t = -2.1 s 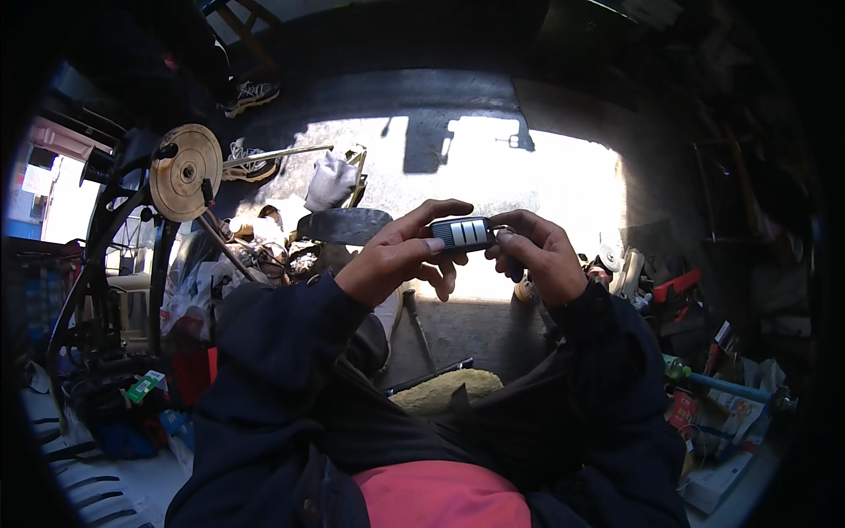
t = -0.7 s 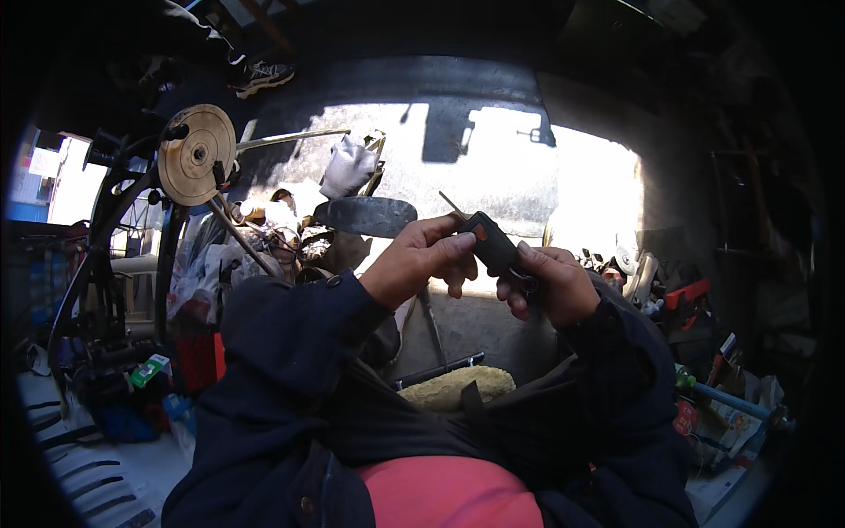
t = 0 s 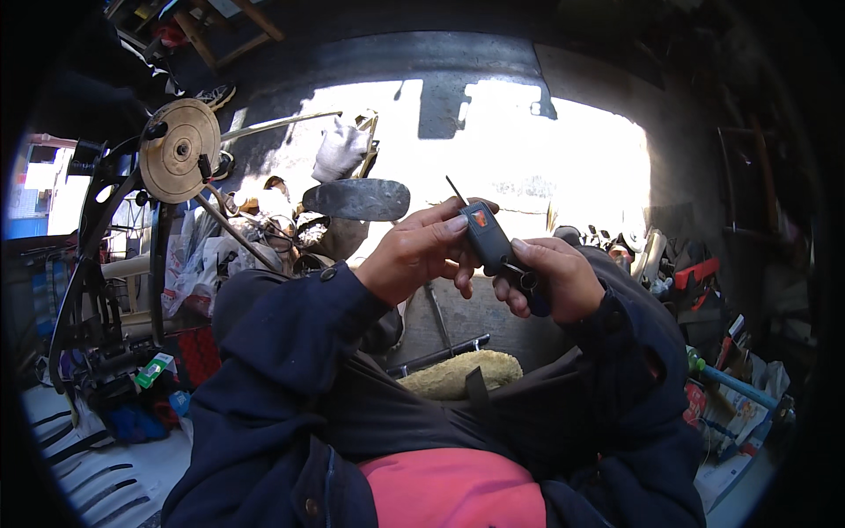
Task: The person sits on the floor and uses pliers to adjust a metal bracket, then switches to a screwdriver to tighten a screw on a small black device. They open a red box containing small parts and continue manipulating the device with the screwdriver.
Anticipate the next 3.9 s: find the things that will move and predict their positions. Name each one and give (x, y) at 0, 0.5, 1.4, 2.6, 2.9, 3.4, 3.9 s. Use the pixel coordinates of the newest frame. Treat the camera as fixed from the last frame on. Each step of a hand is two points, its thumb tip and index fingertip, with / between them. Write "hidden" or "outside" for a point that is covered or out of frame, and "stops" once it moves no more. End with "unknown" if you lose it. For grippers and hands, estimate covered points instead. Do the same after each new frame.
black flip car key with keyring: (487, 238) (481, 241) (482, 249) (474, 242) (463, 238) (435, 138) (354, 127)
left hand: (464, 214)/(492, 209) (462, 209)/(474, 231) (453, 211)/(469, 248) (448, 223)/(471, 212) (450, 208)/(466, 195) (447, 88)/(469, 84) (361, 86)/(383, 80)
right hand: (519, 237)/(490, 267) (506, 238)/(480, 251) (515, 238)/(485, 272) (484, 270)/(481, 248) (459, 255)/(457, 219) (649, 274)/(685, 245) (683, 406)/(677, 405)

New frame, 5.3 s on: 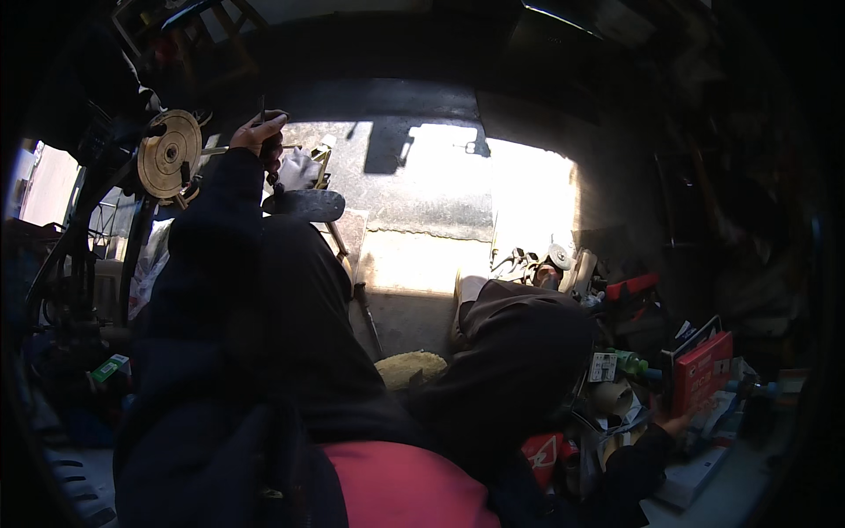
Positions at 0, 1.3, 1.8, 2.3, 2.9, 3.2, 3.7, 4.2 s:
black flip car key with keyring: (269, 143) (380, 197) (381, 201) (379, 201) (347, 207) (334, 224) (336, 226) (346, 219)
red hinged tin box: (702, 372) (406, 179) (405, 176) (408, 172) (445, 181) (431, 186) (427, 196) (425, 185)
black box with white rim and printed lid: (687, 348) (385, 155) (384, 157) (393, 167) stops
left hand: (285, 117)/(282, 116) (393, 185)/(396, 189) (393, 188)/(398, 189) (393, 187)/(398, 187) (361, 192)/(367, 193) (347, 205)/(355, 210) (342, 204)/(350, 210) (350, 201)/(360, 205)
right hand: (696, 400)/(689, 382) (397, 220)/(434, 182) (401, 219)/(430, 177) (406, 215)/(433, 176) (440, 214)/(471, 184) (434, 214)/(453, 189) (462, 223)/(482, 206) (427, 201)/(436, 202)

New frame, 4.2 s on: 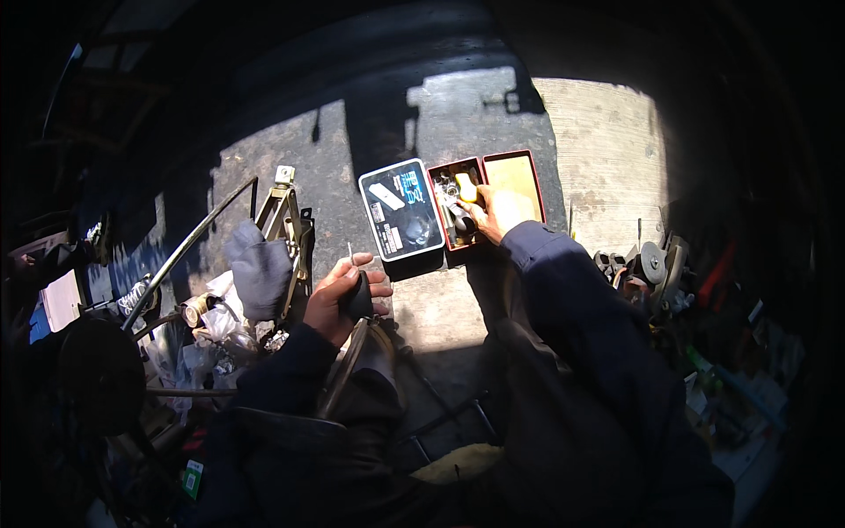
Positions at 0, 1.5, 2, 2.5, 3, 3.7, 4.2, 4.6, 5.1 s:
black flip car key with keyring: (357, 296) (370, 287) (380, 291) (379, 292) (374, 289) (376, 293) (376, 294) (374, 292) (366, 290)
yellow-handled pry tool: (466, 187) (414, 290) (418, 301) (412, 301) (415, 302) (413, 308) (411, 309) (411, 311) (407, 301)
left hand: (352, 269)/(369, 257) (364, 241)/(376, 246) (382, 249)/(392, 254) (383, 249)/(389, 256) (372, 249)/(386, 253) (379, 252)/(387, 259) (382, 251)/(387, 262) (379, 250)/(384, 261) (356, 246)/(380, 256)
right hand: (464, 205)/(478, 198) (404, 304)/(412, 307) (404, 308)/(401, 316) (399, 311)/(403, 305) (400, 314)/(397, 320) (394, 320)/(396, 322) (393, 320)/(395, 324) (393, 321)/(397, 318) (391, 309)/(392, 311)

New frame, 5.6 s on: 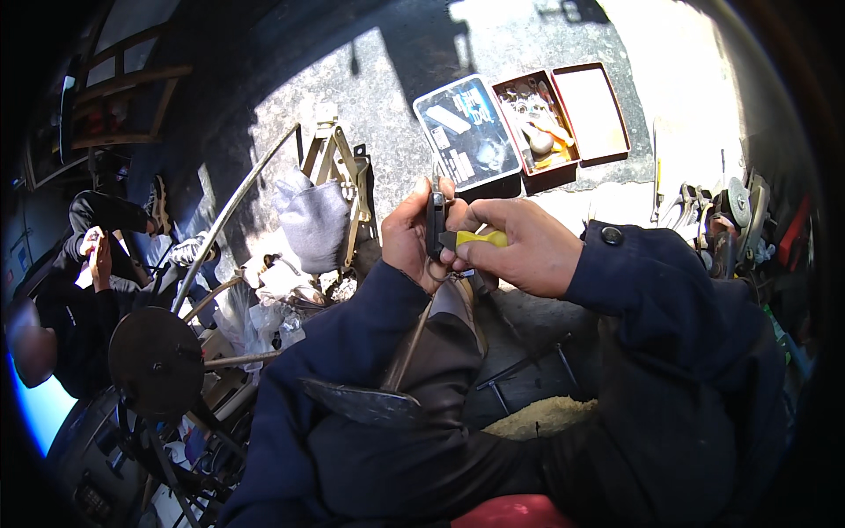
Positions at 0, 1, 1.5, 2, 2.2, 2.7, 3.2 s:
left hand: (417, 178)/(448, 190) (446, 180)/(460, 191) (443, 184)/(455, 195) (446, 184)/(457, 194) (446, 183)/(455, 193) (442, 189)/(459, 198) (449, 188)/(460, 201)

